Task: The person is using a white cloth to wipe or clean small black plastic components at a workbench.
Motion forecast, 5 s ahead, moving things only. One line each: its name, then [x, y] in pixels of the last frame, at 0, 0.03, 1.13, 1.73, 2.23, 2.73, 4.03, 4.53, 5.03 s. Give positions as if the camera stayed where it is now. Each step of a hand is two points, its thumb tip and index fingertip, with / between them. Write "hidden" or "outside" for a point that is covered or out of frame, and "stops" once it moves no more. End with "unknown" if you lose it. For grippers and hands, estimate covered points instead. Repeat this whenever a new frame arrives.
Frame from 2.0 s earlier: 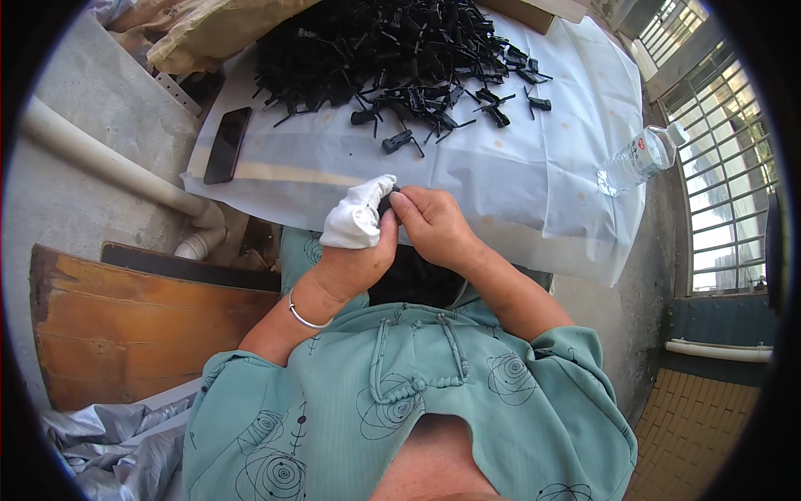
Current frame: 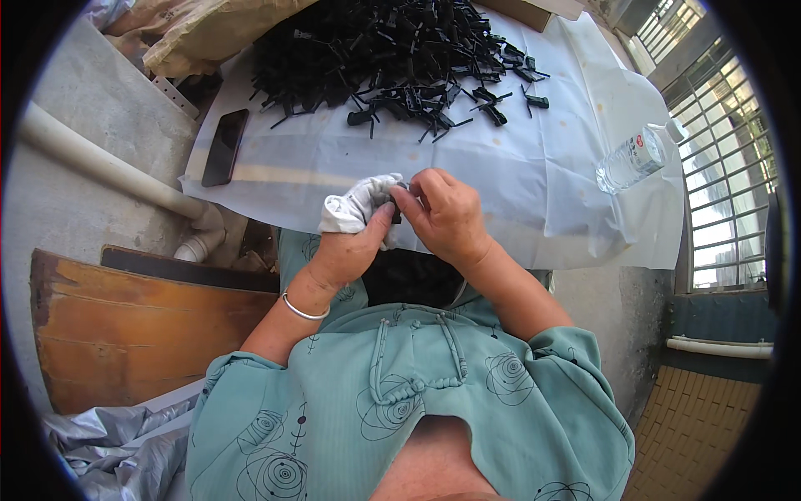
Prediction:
white cloth: [354, 207] [355, 209] [354, 204] [363, 210] [366, 219] [353, 193] [345, 194] [356, 204] [301, 217]
black plastic component: [441, 120] [441, 120] [441, 120] [441, 120] [441, 120] [392, 189] [372, 185] [385, 200] hidden
thin metal trimming tool: hidden hidden [420, 206] hidden hidden hidden [410, 214] [409, 191] [409, 170]
left hand: [390, 201]/[391, 179] [394, 204]/[395, 181] [383, 203]/[389, 176] [390, 211]/[395, 188] [401, 229]/[409, 206] [385, 186]/[393, 177] [377, 194]/[379, 170] [392, 213]/[401, 192] [331, 224]/[336, 204]
right hand: [390, 200]/[409, 195] [395, 192]/[413, 188] [406, 211]/[403, 200] [390, 203]/[398, 212] [455, 123]/[461, 119] [408, 216]/[409, 205] [409, 222]/[410, 217] [401, 200]/[408, 210] [398, 173]/[409, 178]

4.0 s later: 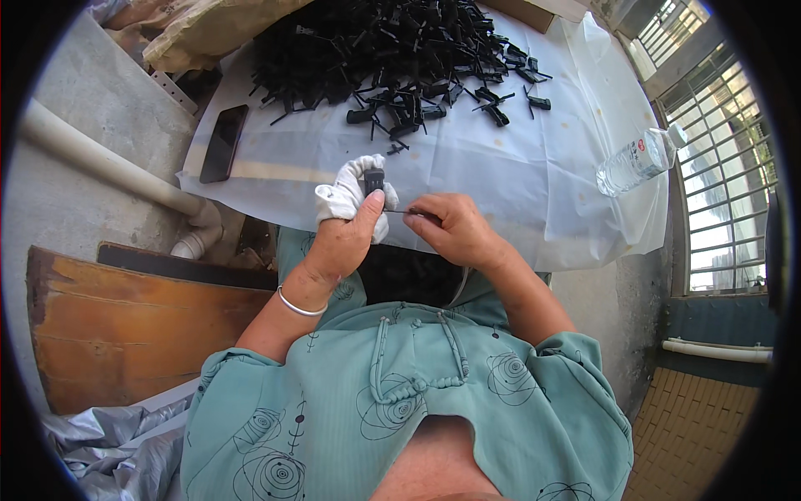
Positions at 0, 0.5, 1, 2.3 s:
white cloth: [345, 192] [357, 202] [301, 214] [302, 251]
black plastic component: [374, 183] [388, 198] hidden hidden
thin metal trimming tool: [411, 213] [410, 190] [410, 168] hidden
left hand: [379, 192]/[380, 168] [393, 211]/[402, 191] [331, 222]/[336, 202] [341, 251]/[339, 222]
right hand: [409, 221]/[410, 215] [403, 199]/[409, 209] [400, 171]/[410, 177] [345, 236]/[359, 236]

